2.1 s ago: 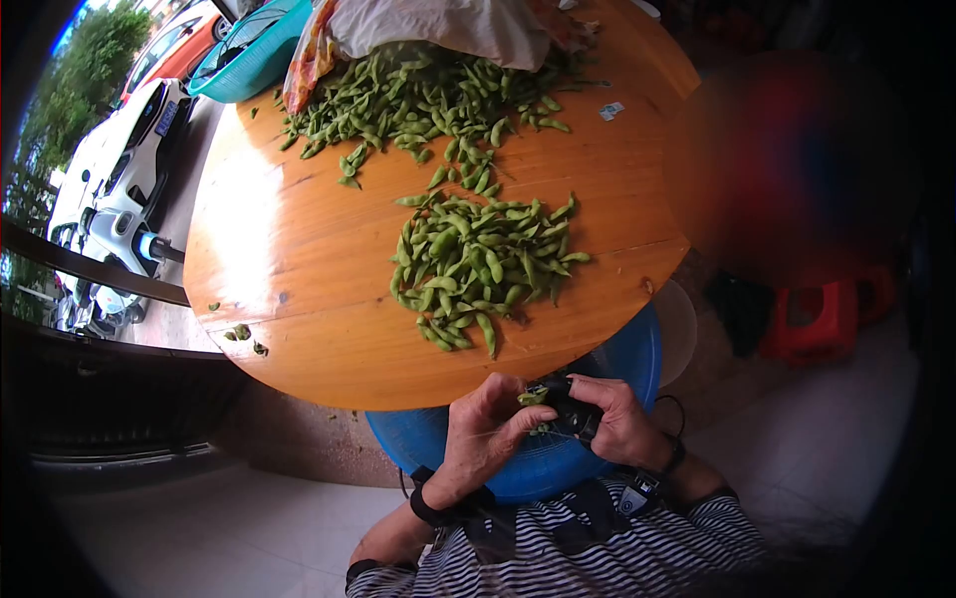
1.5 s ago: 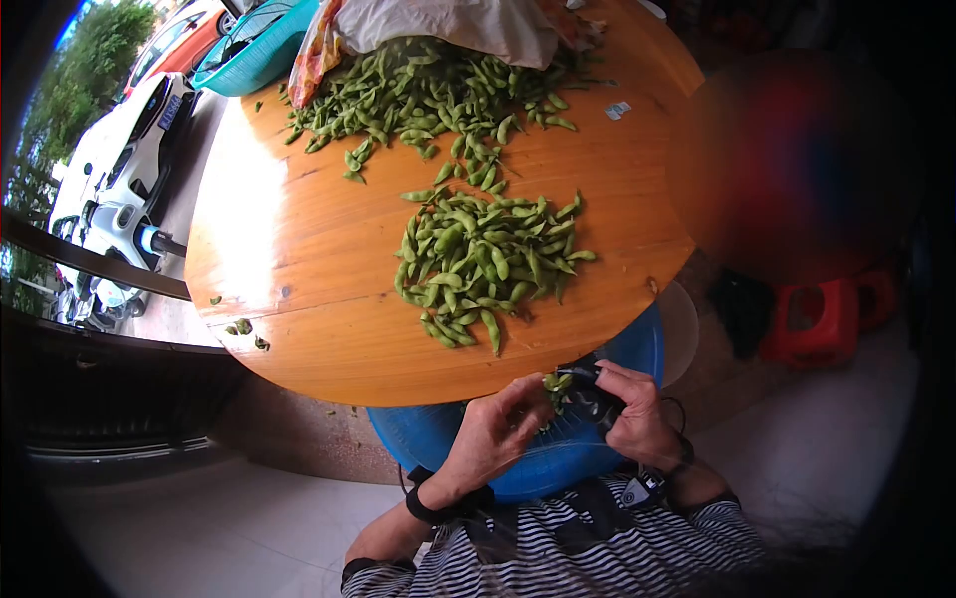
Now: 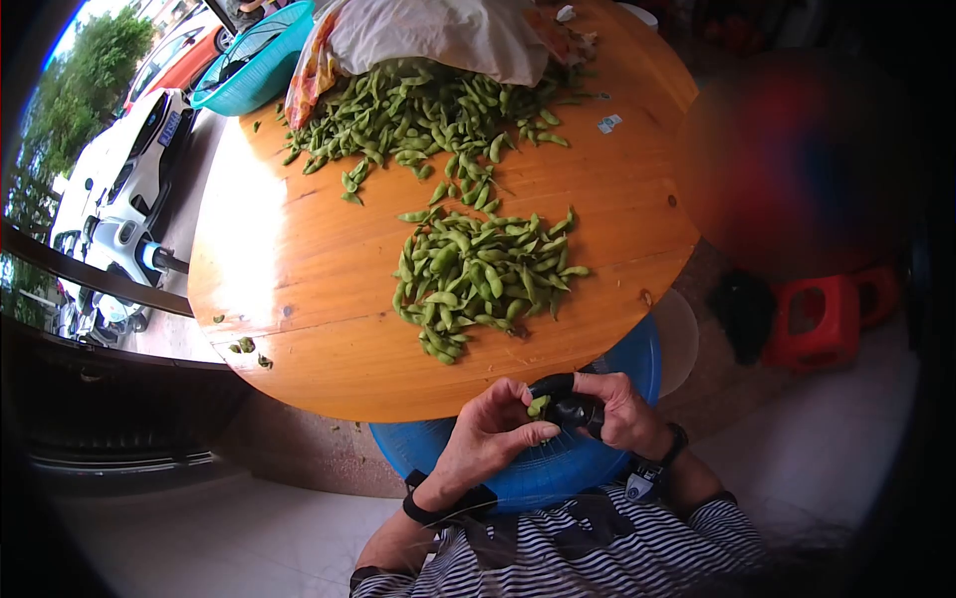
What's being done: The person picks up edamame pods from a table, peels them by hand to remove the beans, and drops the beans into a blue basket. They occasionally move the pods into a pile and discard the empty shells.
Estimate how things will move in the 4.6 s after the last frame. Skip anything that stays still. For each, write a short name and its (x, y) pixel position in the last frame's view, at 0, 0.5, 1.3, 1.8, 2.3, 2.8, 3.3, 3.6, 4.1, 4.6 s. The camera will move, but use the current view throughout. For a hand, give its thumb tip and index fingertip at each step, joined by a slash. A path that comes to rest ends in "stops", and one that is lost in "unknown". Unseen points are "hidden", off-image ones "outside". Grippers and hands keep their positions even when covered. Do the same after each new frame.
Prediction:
long green edamame pod: (538, 405) (530, 402) (526, 409) (560, 398) hidden hidden hidden hidden hidden hidden
green edamame pod: hidden hidden hidden hidden hidden (497, 376) (531, 384) (534, 388) stops
left hand: (547, 412)/(544, 407) (534, 399)/(544, 392) (530, 413)/(542, 398) (543, 434)/(560, 422) (419, 364)/(437, 343) (492, 388)/(488, 375) (520, 391)/(517, 384) (528, 398)/(523, 392) (538, 404)/(530, 396) (526, 392)/(544, 380)
right hand: (579, 422)/(537, 400) (580, 430)/(554, 398) (581, 434)/(557, 405) (599, 414)/(574, 381) (725, 353)/(719, 332) (577, 409)/(543, 374) (572, 407)/(540, 386) (572, 406)/(539, 382) (579, 417)/(537, 389) (580, 424)/(551, 393)

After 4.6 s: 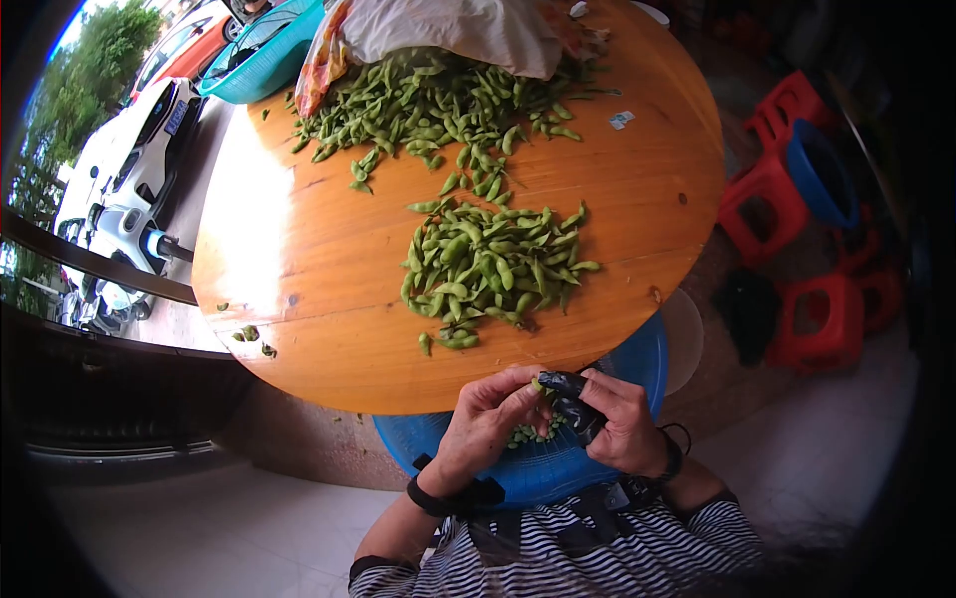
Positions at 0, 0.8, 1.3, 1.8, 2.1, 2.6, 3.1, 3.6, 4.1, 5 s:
curved green edamame pod: (462, 342) (496, 349) (518, 352) (532, 354) (540, 376) (532, 375) (533, 371) (648, 353) hidden hidden
left hand: (535, 386)/(552, 375) (447, 353)/(448, 339) (497, 369)/(493, 354) (513, 373)/(513, 368) (528, 389)/(525, 385) (549, 385)/(534, 357) (523, 372)/(541, 349) (555, 441)/(568, 417) (459, 362)/(457, 359) (324, 354)/(316, 328)
right hand: (587, 420)/(560, 388) (727, 349)/(721, 327) (567, 383)/(535, 367) (569, 377)/(537, 359) (582, 379)/(543, 365) (568, 400)/(544, 373) (576, 405)/(552, 372) (677, 370)/(648, 343) (739, 344)/(734, 331) (705, 343)/(694, 322)

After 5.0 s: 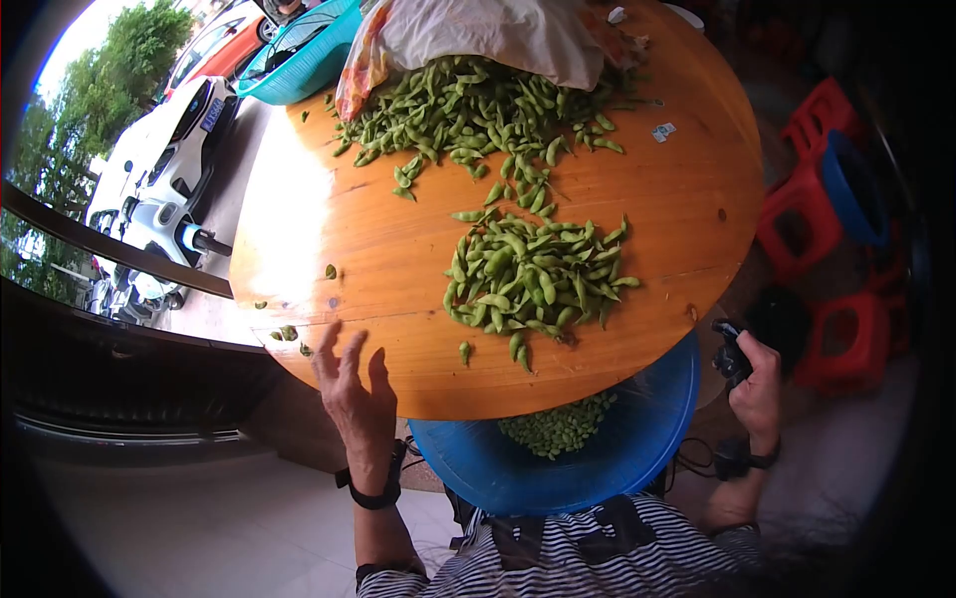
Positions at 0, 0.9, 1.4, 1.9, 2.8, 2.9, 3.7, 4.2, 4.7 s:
short green edamame pod: (465, 353) (567, 390) (578, 401) hidden hidden hidden hidden hidden hidden
green edamame pod: (524, 357) (524, 357) (524, 357) (524, 357) (524, 357) (523, 355) (562, 389) (571, 391) (575, 418)
left hand: (364, 358)/(357, 334) (563, 385)/(567, 396) (572, 390)/(579, 409) (580, 405)/(575, 413) (588, 412)/(595, 397) (544, 385)/(536, 375) (559, 393)/(563, 392) (570, 398)/(570, 400) (567, 415)/(567, 416)
right hand: (736, 363)/(726, 342) (610, 421)/(588, 400) (613, 427)/(602, 398) (609, 421)/(602, 402) (655, 394)/(651, 374) (712, 370)/(714, 342) (605, 412)/(579, 385) (617, 415)/(578, 388) (606, 423)/(572, 404)

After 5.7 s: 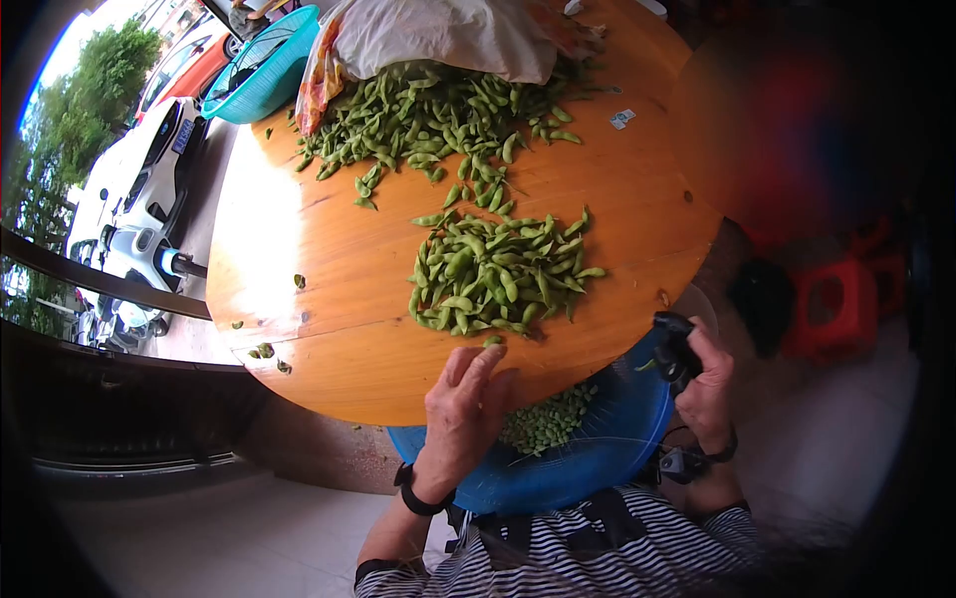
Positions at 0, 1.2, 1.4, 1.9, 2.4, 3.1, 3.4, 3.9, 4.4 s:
plump green edamame pod: (493, 342) (546, 385) (556, 390) hidden hidden hidden hidden hidden hidden
left hand: (513, 377)/(512, 354) (540, 390)/(529, 388) (543, 396)/(538, 397) (534, 439)/(529, 441) (575, 420)/(585, 411) (527, 367)/(520, 360) (513, 368)/(506, 368) (537, 394)/(532, 387) (534, 394)/(534, 387)
right hand: (667, 358)/(664, 333) (589, 413)/(552, 391) (595, 406)/(553, 376) (637, 399)/(605, 365) (609, 402)/(593, 377) (635, 382)/(611, 357) (587, 400)/(559, 372) (586, 406)/(553, 382) (584, 402)/(553, 389)

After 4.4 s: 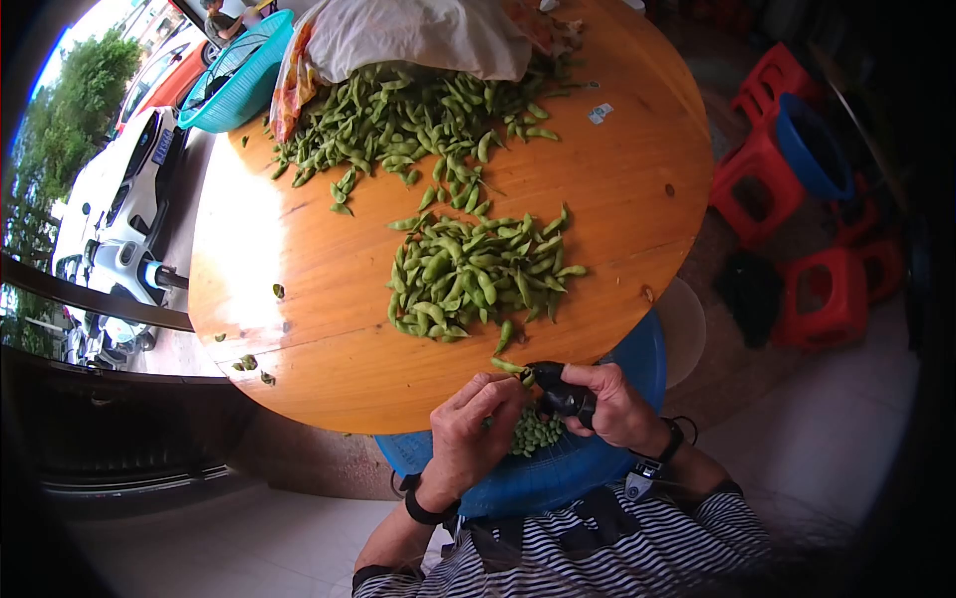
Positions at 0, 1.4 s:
slender green edamame pod: (509, 368) (527, 360)
right hand: (570, 403)/(538, 391) (571, 427)/(549, 396)

